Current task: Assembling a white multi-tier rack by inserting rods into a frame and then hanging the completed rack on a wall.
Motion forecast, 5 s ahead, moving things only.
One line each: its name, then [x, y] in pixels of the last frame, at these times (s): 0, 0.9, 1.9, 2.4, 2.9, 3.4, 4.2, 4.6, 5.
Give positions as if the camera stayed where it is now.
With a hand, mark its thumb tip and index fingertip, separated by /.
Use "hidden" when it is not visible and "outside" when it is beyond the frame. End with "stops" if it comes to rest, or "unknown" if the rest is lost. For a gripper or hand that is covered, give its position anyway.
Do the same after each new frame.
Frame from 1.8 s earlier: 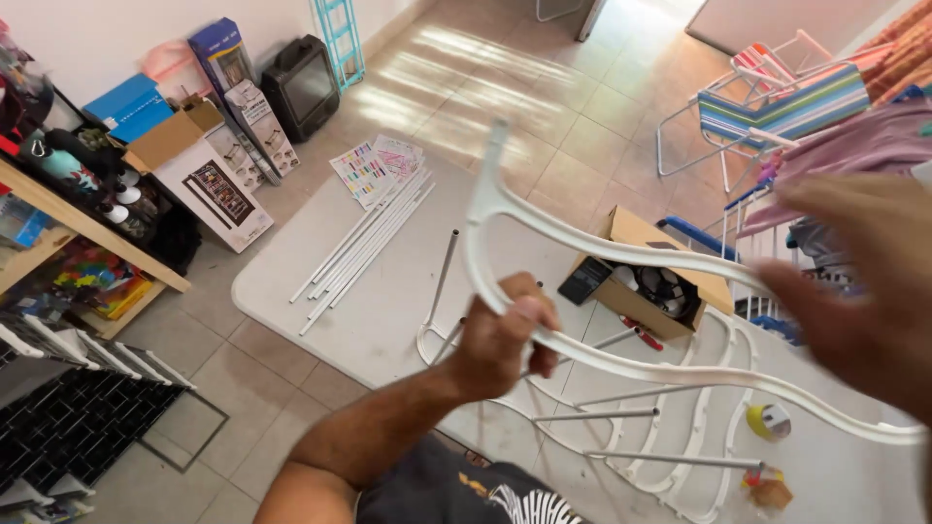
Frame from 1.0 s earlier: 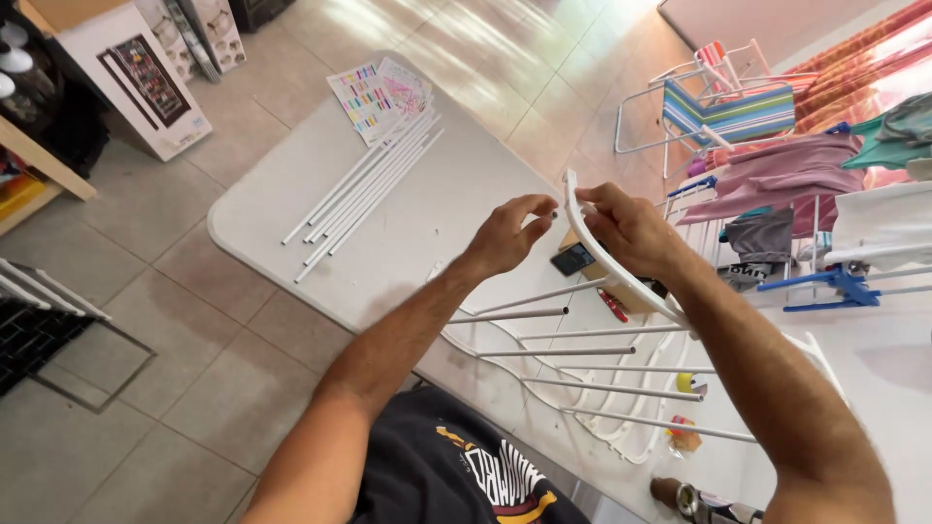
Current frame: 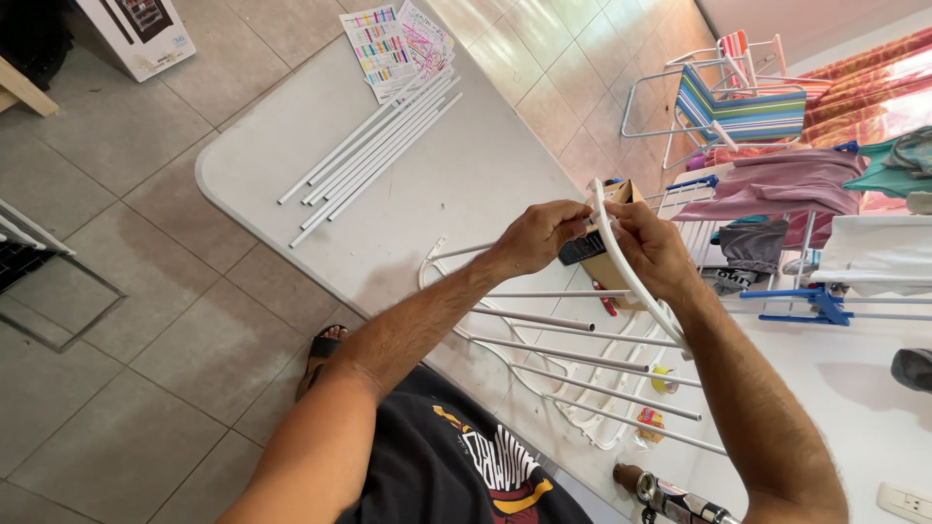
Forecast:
white wavy plastic side frame: [663, 303] [671, 324] [695, 325] [694, 349] [686, 351] [691, 347] [686, 351] stops
white rack frame with inserted rods: [553, 338] [540, 334] [554, 343] [562, 344] [562, 345] [565, 346] [571, 349] stops
left hand: [584, 223]/[592, 222] [610, 212]/[603, 244] [587, 194]/[584, 230] [607, 204]/[600, 240] [605, 211]/[600, 239] [585, 329]/[577, 322] [580, 302]/[578, 320] [590, 306]/[571, 324] [599, 299]/[566, 326]
right hand: [616, 231]/[608, 208] [599, 243]/[603, 224] [611, 237]/[598, 197] [613, 241]/[603, 204] [601, 246]/[596, 207] [605, 243]/[601, 208] [610, 248]/[603, 212] [608, 246]/[604, 209] [602, 248]/[600, 210]

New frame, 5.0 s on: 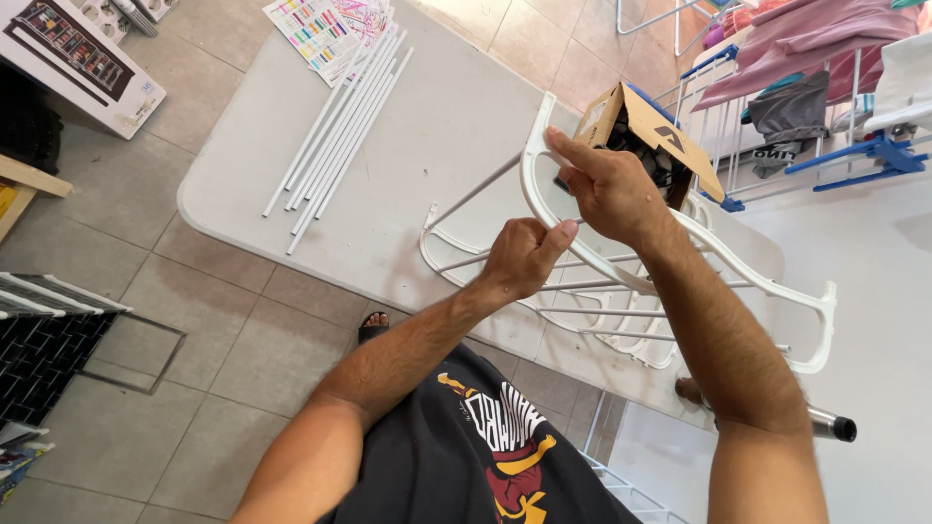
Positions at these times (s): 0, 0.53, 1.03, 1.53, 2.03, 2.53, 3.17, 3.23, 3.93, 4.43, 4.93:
white rack frame with inserted rods: [565, 285] [567, 275] [574, 273] [577, 272] [579, 272] [577, 270] [572, 271] [571, 272] [587, 270] stops
left hand: [569, 228]/[548, 265] [524, 208]/[560, 223] [612, 216]/[632, 210] [618, 210]/[625, 221] [616, 204]/[620, 219] [615, 206]/[619, 221] [617, 207]/[621, 221] [617, 207]/[620, 219] [623, 306]/[630, 261] [643, 298]/[640, 299] [647, 293]/[643, 296]
right hand: [566, 172]/[550, 133] [635, 217]/[635, 176] [634, 217]/[637, 193] [627, 218]/[633, 204] [624, 212]/[634, 205] [623, 215]/[633, 203] [613, 211]/[634, 210] [610, 210]/[632, 208] [638, 301]/[651, 275] [642, 290]/[654, 276] [647, 289]/[652, 278]

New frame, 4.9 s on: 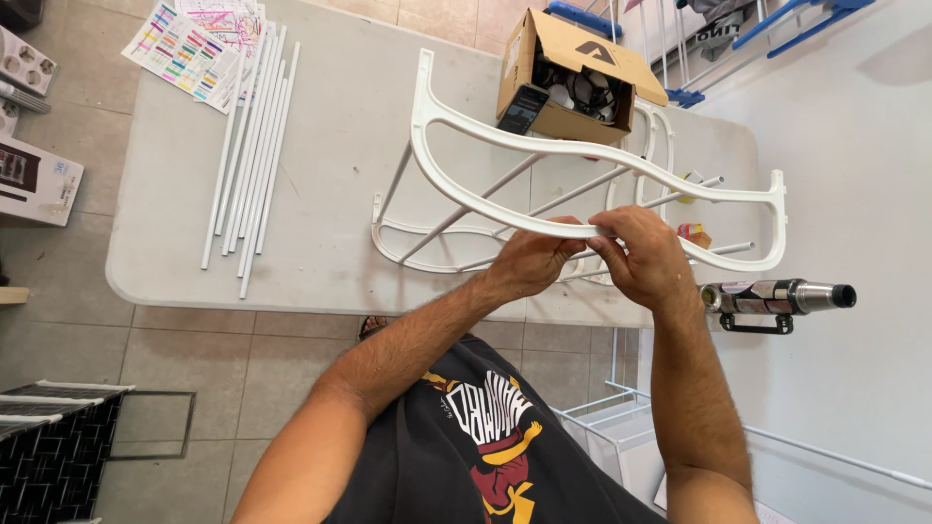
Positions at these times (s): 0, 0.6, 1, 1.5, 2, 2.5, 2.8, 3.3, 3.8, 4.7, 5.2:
white rack frame with inserted rods: [524, 229] [526, 229] [532, 233] [541, 226] [541, 223] [539, 224] [539, 223] [534, 215] [548, 224] stops
left hand: [588, 240]/[588, 242] [597, 229]/[579, 260] [591, 195]/[601, 167] [646, 177]/[651, 165] [650, 182]/[650, 173] [643, 177]/[632, 186] [643, 176]/[636, 191] [660, 158]/[642, 180] [632, 278]/[630, 262] [672, 238]/[651, 257] [679, 238]/[665, 252]
right hand: [587, 235]/[590, 222] [580, 251]/[589, 221] [656, 187]/[666, 160] [660, 184]/[662, 165] [669, 182]/[668, 167] [663, 183]/[668, 165] [665, 181]/[667, 166] [685, 186]/[702, 166] [673, 254]/[667, 229] [680, 244]/[678, 229] [684, 242]/[680, 228]

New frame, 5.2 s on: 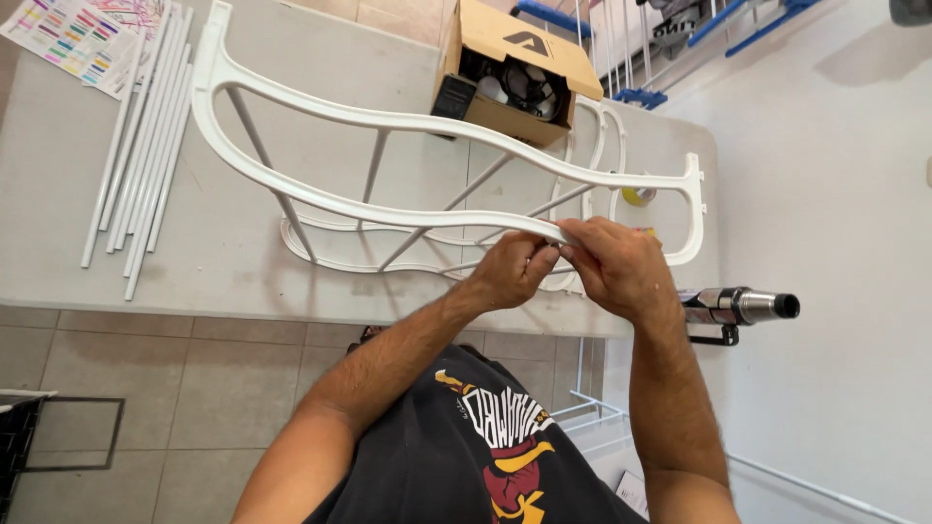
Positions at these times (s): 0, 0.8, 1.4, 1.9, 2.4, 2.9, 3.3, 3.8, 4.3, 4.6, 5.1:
white wavy plastic side frame: [463, 175] [463, 177] [438, 165] [423, 169] [422, 163] [427, 161] [431, 158] [429, 154] [425, 154] [425, 154] [411, 147]
white rack frame with inserted rods: [425, 218] [426, 220] [411, 213] [405, 216] [400, 212] [398, 211] [401, 210] [402, 208] [400, 207] [400, 207] [390, 202]
left hand: [559, 239]/[553, 256] [557, 242]/[564, 241] [530, 222]/[518, 246] [524, 299]/[533, 277] [585, 187]/[600, 170] [580, 176]/[590, 175] [586, 178]/[593, 185] [591, 177]/[589, 185] [592, 173]/[594, 186] [598, 178]/[587, 193] [581, 161]/[568, 190]
right hand: [562, 244]/[557, 228] [565, 247]/[559, 231] [585, 269]/[587, 247] [607, 211]/[618, 175] [589, 184]/[582, 169] [596, 181]/[587, 168] [596, 176]/[586, 169] [593, 173]/[588, 165] [593, 174]/[588, 166] [594, 174]/[587, 167] [610, 229]/[613, 208]

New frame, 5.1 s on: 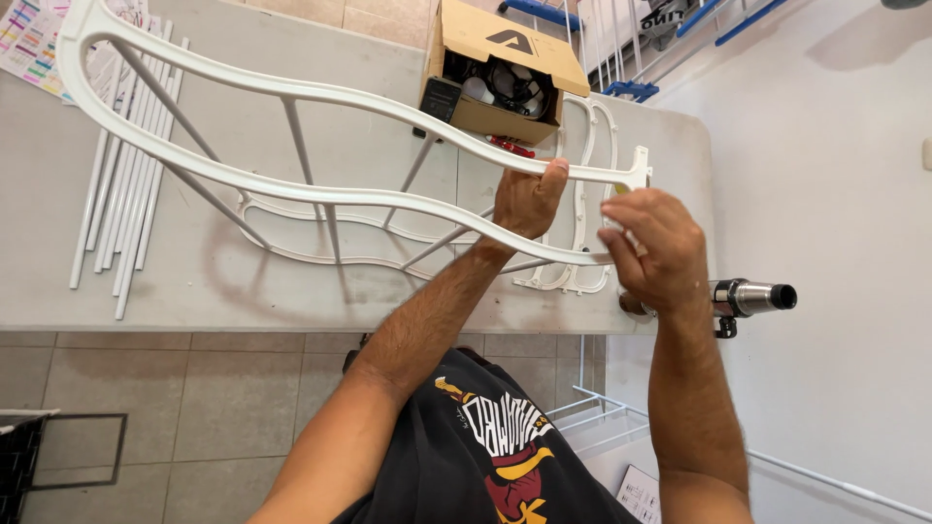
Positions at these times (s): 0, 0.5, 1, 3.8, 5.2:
white wavy plastic side frame: [393, 156] [386, 157] [384, 148] [401, 142] [632, 141]
white rack frame with inserted rods: [373, 213] [375, 215] [376, 209] [368, 214] [403, 167]
left hand: [566, 164]/[554, 193] [577, 279]/[592, 257] [575, 263]/[593, 265] [431, 281]/[431, 273] [606, 258]/[619, 224]
right hand: [595, 234]/[598, 213] [574, 273]/[578, 252] [585, 264]/[587, 255] [641, 392]/[685, 331] [551, 267]/[554, 255]

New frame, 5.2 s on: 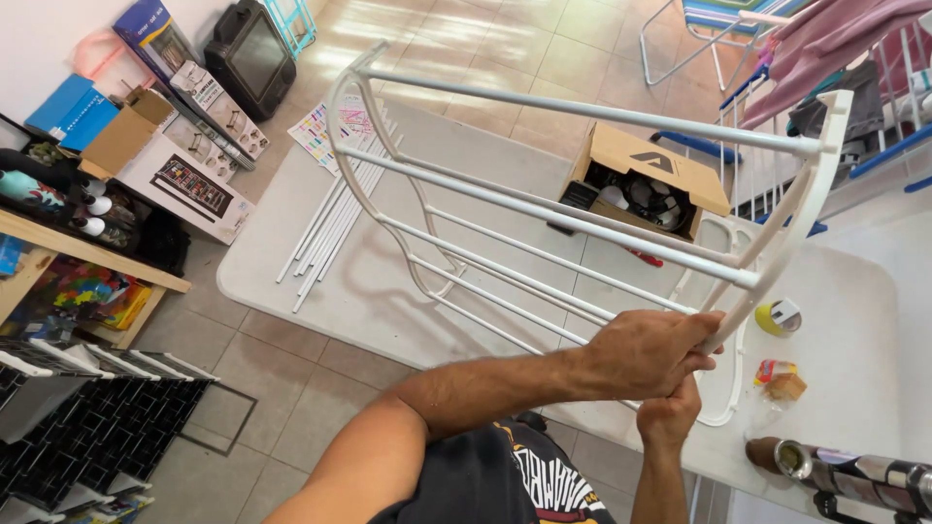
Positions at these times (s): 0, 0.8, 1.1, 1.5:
white wavy plastic side frame: [757, 262] [786, 354] [754, 374] [751, 389]
white rack frame with inserted rods: [532, 247] [546, 294] [539, 320] [538, 327]
left hand: [706, 359]/[725, 330] [330, 210]/[347, 208] [310, 241]/[348, 178] [338, 171]/[399, 140]
right hand: [654, 369]/[659, 359] [684, 400]/[711, 391] [786, 447]/[756, 393] [886, 352]/[820, 280]

